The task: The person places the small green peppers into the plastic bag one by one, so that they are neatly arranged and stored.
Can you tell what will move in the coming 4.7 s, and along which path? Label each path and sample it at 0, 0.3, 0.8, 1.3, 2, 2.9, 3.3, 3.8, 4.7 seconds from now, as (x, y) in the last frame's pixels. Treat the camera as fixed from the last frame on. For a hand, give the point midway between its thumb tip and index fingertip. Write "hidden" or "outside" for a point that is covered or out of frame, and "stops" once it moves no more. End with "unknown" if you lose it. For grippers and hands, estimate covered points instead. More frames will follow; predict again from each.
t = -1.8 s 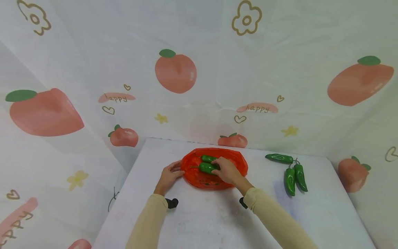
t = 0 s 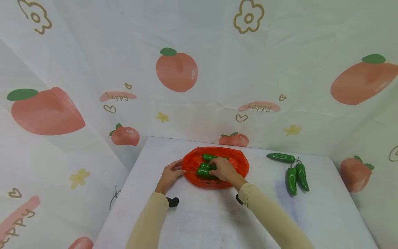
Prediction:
right hand: (208, 169) (208, 162) (211, 160) unknown

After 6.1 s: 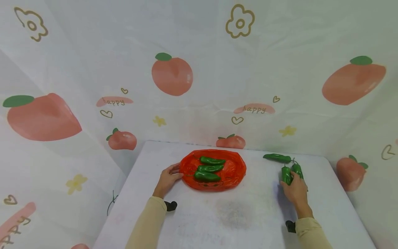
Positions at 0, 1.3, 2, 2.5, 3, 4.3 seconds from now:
small green pepper: (287, 179) (275, 164) (263, 159) (253, 156) (242, 156) (219, 158)
right hand: (288, 178) (275, 166) (263, 161) (254, 158) (242, 157) (219, 159)

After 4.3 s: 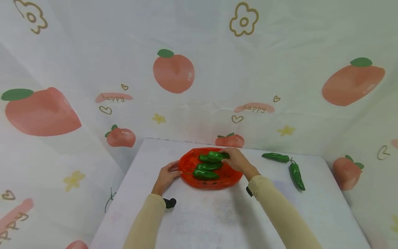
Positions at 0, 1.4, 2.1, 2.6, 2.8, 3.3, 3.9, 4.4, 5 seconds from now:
small green pepper: (219, 156) (208, 161) (209, 160) stops
right hand: (219, 158) (207, 162) (207, 161) (206, 153) (209, 153) (217, 151) (229, 152) (238, 154) (251, 160)

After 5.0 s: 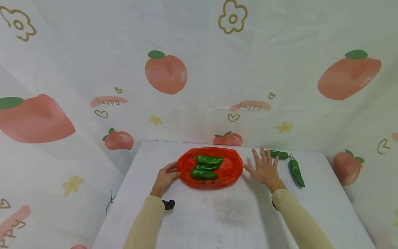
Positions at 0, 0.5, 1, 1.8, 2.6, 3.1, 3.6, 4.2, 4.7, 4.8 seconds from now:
small green pepper: (296, 172) (296, 172) (296, 172) (296, 172) (296, 171) (296, 171) (294, 173) (294, 174) (287, 174) (286, 173)
right hand: (248, 158) (261, 161) (272, 164) (291, 168) (297, 171) (298, 171) (299, 174) (298, 176) (291, 176) (290, 175)

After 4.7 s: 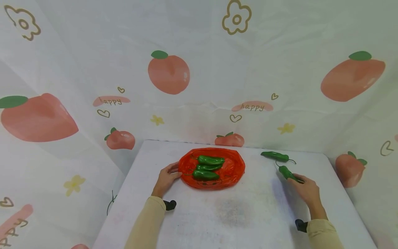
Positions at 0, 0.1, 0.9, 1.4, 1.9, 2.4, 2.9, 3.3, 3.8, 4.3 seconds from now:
small green pepper: (289, 176) (288, 174) (275, 167) (265, 165) (255, 164) (243, 164) (233, 163) (226, 164) (217, 166) (209, 167)
right hand: (293, 177) (292, 176) (278, 169) (268, 167) (258, 166) (244, 167) (235, 166) (227, 166) (218, 167) (210, 168)

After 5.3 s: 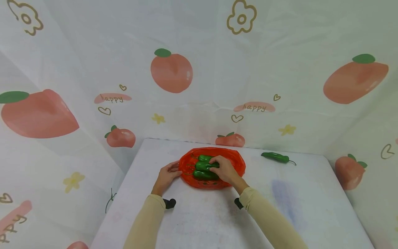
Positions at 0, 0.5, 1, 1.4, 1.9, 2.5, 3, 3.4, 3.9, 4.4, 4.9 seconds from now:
right hand: (208, 168) (207, 167) (211, 157) (217, 155) (227, 155) (241, 155) (253, 154) (261, 154) (267, 155) (273, 157) (276, 158)

